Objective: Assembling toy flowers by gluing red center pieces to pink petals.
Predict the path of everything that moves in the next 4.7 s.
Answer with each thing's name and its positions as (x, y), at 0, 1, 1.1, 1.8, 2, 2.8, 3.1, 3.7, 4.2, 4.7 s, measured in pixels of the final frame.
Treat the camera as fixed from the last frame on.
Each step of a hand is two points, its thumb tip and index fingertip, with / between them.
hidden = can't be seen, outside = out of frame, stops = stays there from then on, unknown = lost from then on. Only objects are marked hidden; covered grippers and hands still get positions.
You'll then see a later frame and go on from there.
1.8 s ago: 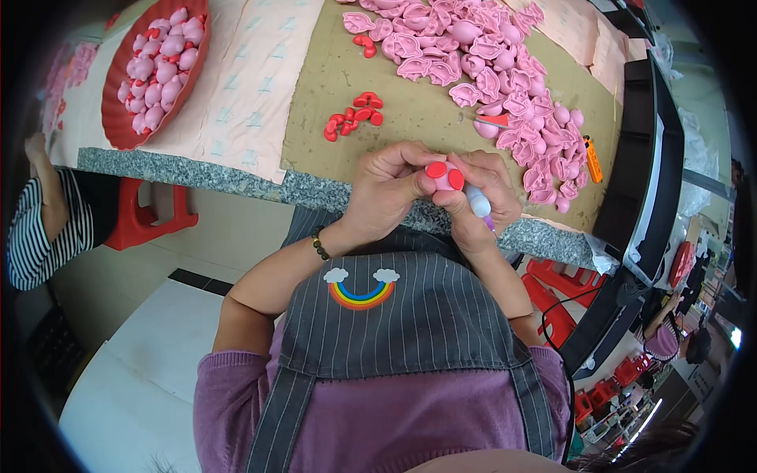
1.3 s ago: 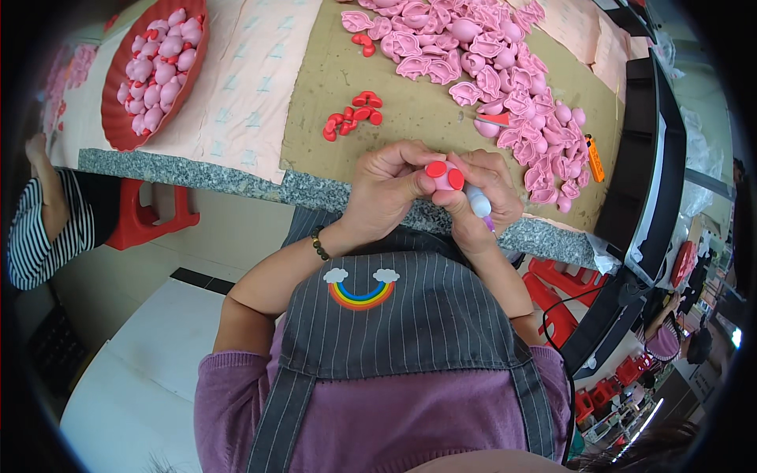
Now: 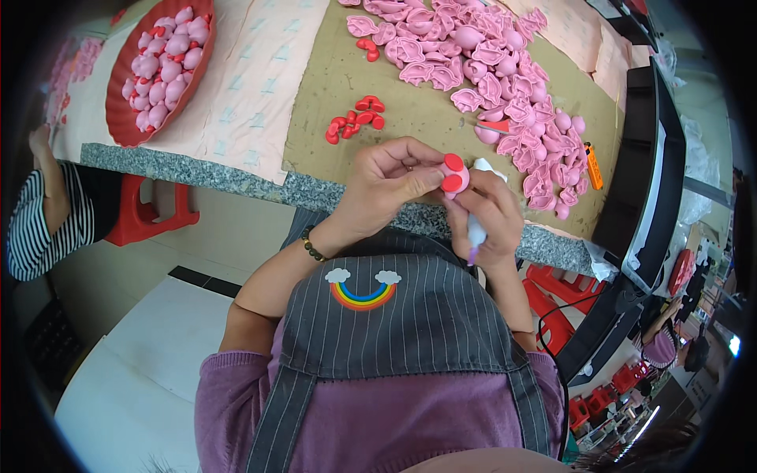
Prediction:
pink toy with red pieces: (453, 174) (455, 198) (455, 198) (453, 200) (452, 199) (453, 199) (453, 195) (457, 183) (454, 186) (444, 168)
glue bottle with purple nozzle: (477, 231) (502, 202) (502, 202) (500, 204) (500, 204) (499, 202) (499, 199) (488, 203) (482, 211) (469, 201)
left hand: (432, 173)/(443, 161) (444, 197)/(453, 179) stops
right hand: (444, 194)/(466, 190) (465, 204)/(462, 194) (465, 204)/(461, 195) (465, 205)/(459, 196) (465, 204)/(459, 196) (464, 203)/(459, 195) (466, 199)/(461, 191) (434, 203)/(465, 166) (429, 202)/(459, 167) (429, 187)/(460, 176)

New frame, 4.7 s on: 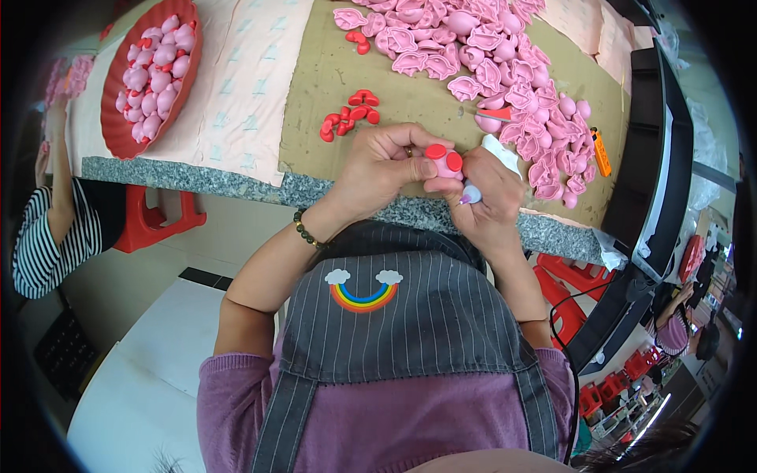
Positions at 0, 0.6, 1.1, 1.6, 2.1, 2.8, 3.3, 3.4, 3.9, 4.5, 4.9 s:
pink toy with red pieces: (444, 161) (446, 158) (448, 174) (448, 175) (441, 173) (441, 179) (441, 178) (441, 179) (441, 176) (439, 174) (435, 172)
glue bottle with purple nozzle: (471, 194) (487, 175) (487, 198) (487, 199) (475, 192) (470, 211) (471, 210) (470, 211) (472, 208) stops
left hand: (436, 166)/(449, 145) (446, 168)/(444, 142) (431, 175)/(441, 159) (433, 177)/(440, 161) (427, 178)/(439, 154) (428, 177)/(439, 166) (428, 175)/(439, 166) (428, 175)/(439, 166) (428, 171)/(439, 161) (432, 171)/(431, 165) (429, 167)/(429, 159)
right hand: (428, 181)/(461, 168) (441, 180)/(457, 141) (436, 189)/(454, 159) (433, 190)/(453, 158) (429, 193)/(461, 181) (427, 197)/(462, 194) (426, 195)/(465, 196) (426, 196)/(466, 197) (426, 192)/(464, 193) (424, 196)/(452, 186) (422, 192)/(449, 186)

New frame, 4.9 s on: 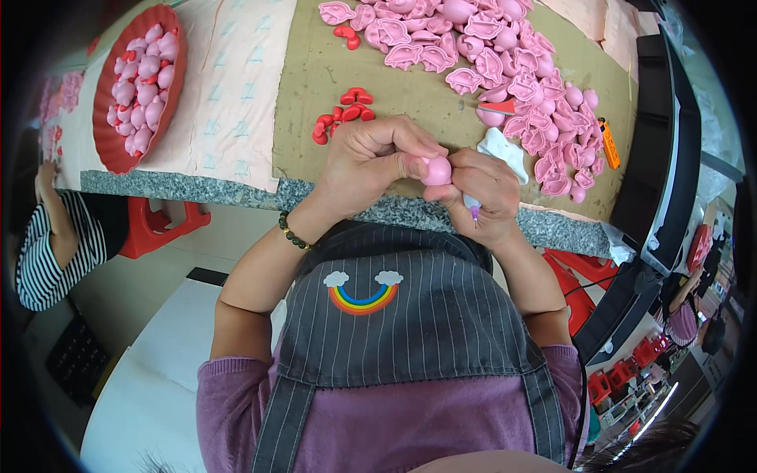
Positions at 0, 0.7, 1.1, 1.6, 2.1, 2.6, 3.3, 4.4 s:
pink toy with red pieces: (435, 171) (445, 159) (441, 156) (434, 162) stops
glue bottle with purple nozzle: (472, 203) (493, 189) (491, 189) (481, 197) (493, 189) (488, 192) stops
left hand: (428, 169)/(428, 159) (429, 155)/(444, 145) (433, 169)/(448, 141) (435, 169)/(442, 149) stops
right hand: (423, 192)/(451, 185) (446, 171)/(465, 164) (455, 165)/(463, 153) (459, 171)/(456, 155) stops

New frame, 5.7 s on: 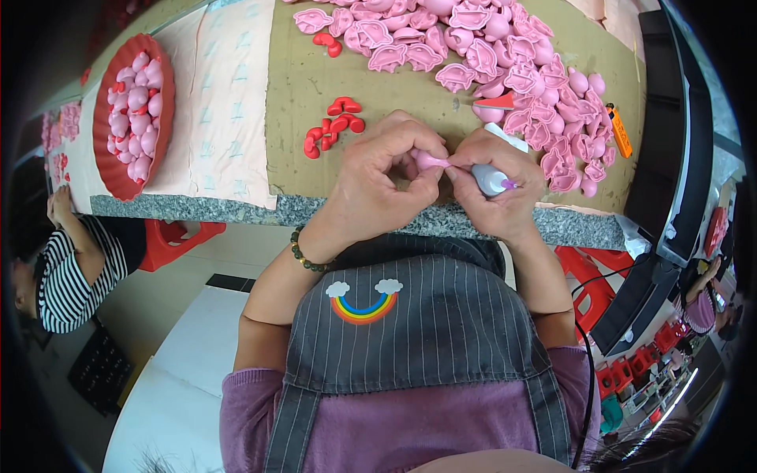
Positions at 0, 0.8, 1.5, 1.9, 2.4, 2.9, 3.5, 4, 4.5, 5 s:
pink toy with red pieces: (429, 160) (440, 146) (439, 158) (437, 160) (437, 159) (435, 161) (436, 160) (200, 96) hidden hidden
glue bottle with purple nozzle: (491, 180) (494, 176) (500, 171) (493, 176) (494, 171) (492, 175) (493, 176) (514, 169) (356, 130) (403, 145)
pink plastic shell piece: (312, 20) (312, 20) (312, 20) (312, 20) (312, 20) (312, 20) (312, 20) (312, 20) (312, 20) (297, 71)
left hand: (424, 169)/(440, 153) (436, 157)/(442, 139) (436, 168)/(449, 138) (431, 171)/(447, 143) (429, 162)/(446, 137) (428, 168)/(446, 139) (431, 167)/(448, 138) (217, 99)/(197, 79) (259, 34)/(250, 10) (308, 79)/(307, 66)
right hand: (451, 168)/(457, 162) (457, 154)/(458, 140) (459, 167)/(456, 159) (457, 171)/(453, 165) (457, 167)/(452, 161) (456, 170)/(452, 166) (458, 166)/(454, 164) (466, 156)/(465, 137) (376, 124)/(343, 101) (423, 140)/(396, 114)

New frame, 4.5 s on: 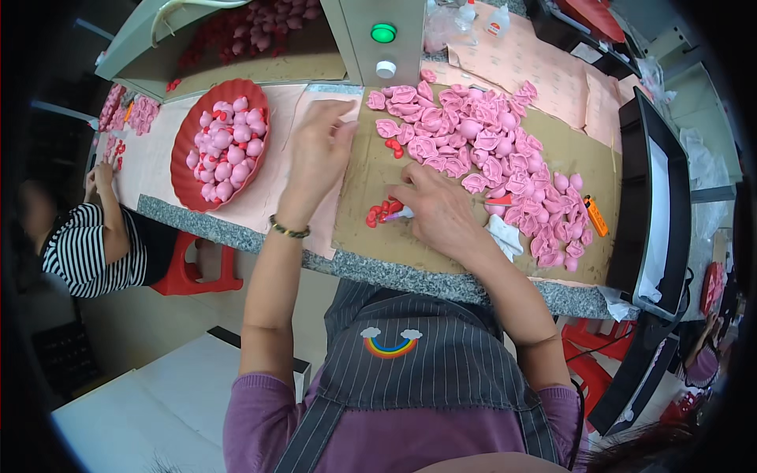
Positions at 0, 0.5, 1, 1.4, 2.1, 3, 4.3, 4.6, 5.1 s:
glue bottle with purple nozzle: (405, 212) (435, 228) (463, 190) (434, 200) (482, 213) (491, 212) (481, 212) stops
pink plastic shell piece: (387, 128) (381, 161) (391, 179) (400, 185) (436, 192) (447, 200) (455, 209) (452, 211) (457, 217)
small red plastic piece: hidden (425, 215) (449, 185) (422, 200) (445, 206) (444, 210) (443, 200) (440, 205) (445, 205)
left hand: (352, 125)/(350, 105) (386, 168)/(386, 159) (387, 180)/(392, 171) (391, 180)/(396, 170) (431, 193)/(430, 185) (448, 216)/(450, 189) (440, 206)/(443, 191) (435, 208)/(441, 191) (444, 218)/(446, 198)
right hand: (418, 210)/(400, 189) (448, 226)/(433, 204) (436, 196)/(437, 179) (423, 206)/(427, 193) (445, 210)/(452, 198) (461, 206)/(461, 195) (455, 212)/(456, 200) (454, 216)/(453, 203) (454, 220)/(455, 211)

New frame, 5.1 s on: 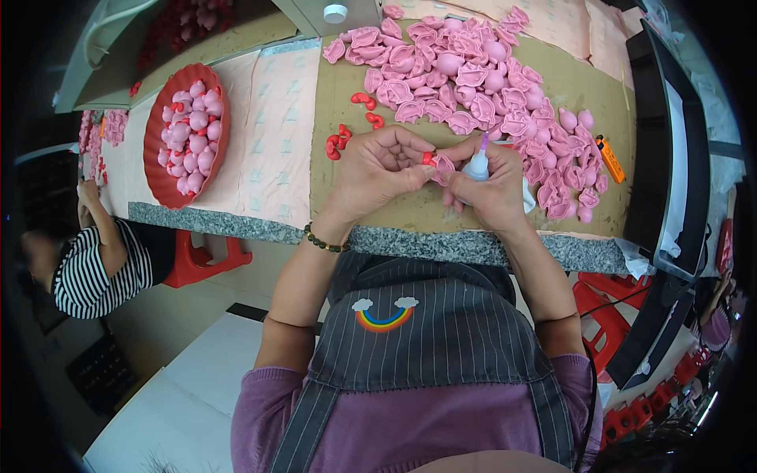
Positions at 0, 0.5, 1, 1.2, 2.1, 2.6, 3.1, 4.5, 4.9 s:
glue bottle with purple nozzle: (477, 166) (479, 155) (504, 184) (500, 186) (501, 201) (490, 202) stops
pink plastic shell piece: (444, 170) (424, 147) (429, 168) (429, 169) (430, 171) (430, 173) hidden (434, 177) (431, 172)
small red plastic piece: (428, 158) (407, 139) (415, 174) (417, 177) (417, 176) (417, 175) hidden (420, 178) (418, 176)
left hand: (429, 173)/(428, 149) (412, 154)/(417, 122) (414, 180)/(424, 152) (417, 182)/(423, 151) unknown
right hand: (441, 174)/(441, 163) (452, 170)/(450, 131) (479, 197)/(478, 142) (481, 196)/(480, 153) (478, 206)/(497, 182) (467, 207)/(485, 185) (468, 206)/(486, 183) stops

